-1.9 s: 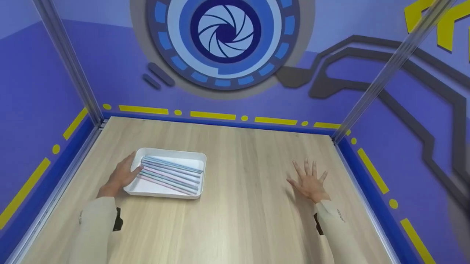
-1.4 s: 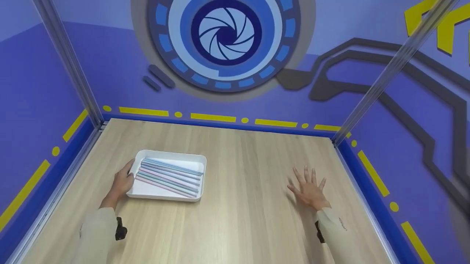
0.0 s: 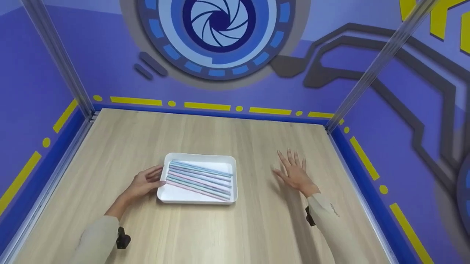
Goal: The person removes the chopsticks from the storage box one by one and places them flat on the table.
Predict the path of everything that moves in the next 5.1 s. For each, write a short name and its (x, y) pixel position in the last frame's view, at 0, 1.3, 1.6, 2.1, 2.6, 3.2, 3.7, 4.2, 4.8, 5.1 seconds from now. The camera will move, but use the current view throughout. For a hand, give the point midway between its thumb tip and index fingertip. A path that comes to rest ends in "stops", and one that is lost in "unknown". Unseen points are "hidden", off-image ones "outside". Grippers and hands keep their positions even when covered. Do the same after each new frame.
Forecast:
white plastic storage tray: (198, 179) (208, 186) stops
blue chopstick: (203, 168) (203, 168) (203, 168) (203, 168) (213, 175) (213, 172) (214, 165) (225, 150) (246, 151) (251, 155)
left hand: (167, 176) (175, 188) stops
right hand: (279, 164) (233, 166) (221, 172) (216, 173) (211, 176) (211, 176) (213, 167) (226, 153) (247, 151) (253, 154)

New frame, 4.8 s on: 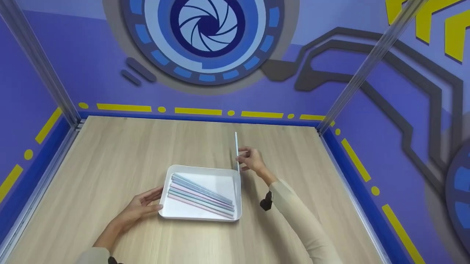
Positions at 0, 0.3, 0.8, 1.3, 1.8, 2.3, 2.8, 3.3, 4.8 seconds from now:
blue chopstick: (238, 159) (244, 162) (244, 170) (245, 174) stops
right hand: (240, 157) (246, 160) (247, 167) (247, 171) (248, 170) (249, 165) (235, 163) (208, 177) (202, 184)

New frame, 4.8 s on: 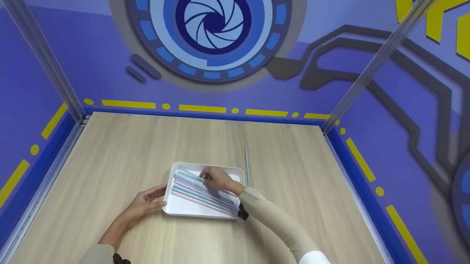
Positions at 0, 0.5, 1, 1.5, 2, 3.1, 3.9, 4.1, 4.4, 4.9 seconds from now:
light blue chopstick: (206, 182) (209, 166) (225, 157) (246, 160) (254, 168) (254, 174) stops
right hand: (206, 181) (209, 165) (227, 156) (248, 158) (256, 167) (255, 170) (239, 162) (224, 168) (209, 182) (203, 185)

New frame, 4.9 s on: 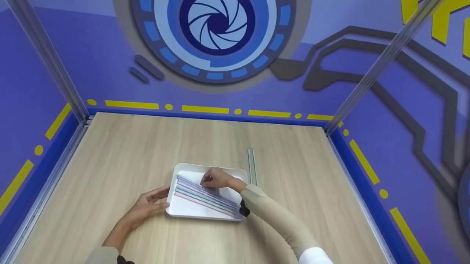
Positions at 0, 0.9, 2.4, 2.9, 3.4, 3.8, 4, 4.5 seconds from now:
pale green chopstick: (206, 188) (209, 184) (223, 161) (233, 160) (248, 161) (257, 167) (261, 170) (264, 175)
right hand: (206, 186) (208, 185) (223, 161) (235, 158) (250, 158) (258, 164) (262, 166) (266, 171)

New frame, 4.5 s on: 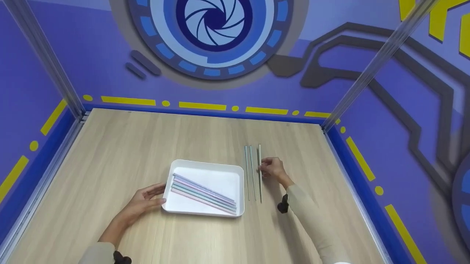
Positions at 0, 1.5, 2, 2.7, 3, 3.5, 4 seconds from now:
right hand: (262, 168) (267, 166) (248, 162) (210, 173) (204, 179) stops

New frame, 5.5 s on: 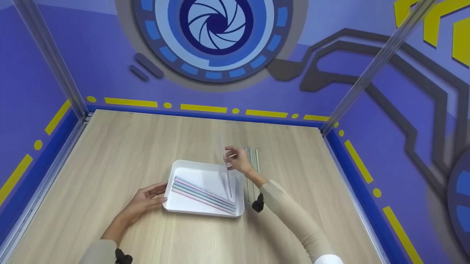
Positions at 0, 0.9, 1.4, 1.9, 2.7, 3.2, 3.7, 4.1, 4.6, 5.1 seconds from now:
lavender chopstick: (225, 161) (257, 164) (264, 171) (265, 175) stops
right hand: (228, 157) (258, 159) (266, 167) (266, 170) (268, 165) (247, 161) (215, 178) (201, 187) stops

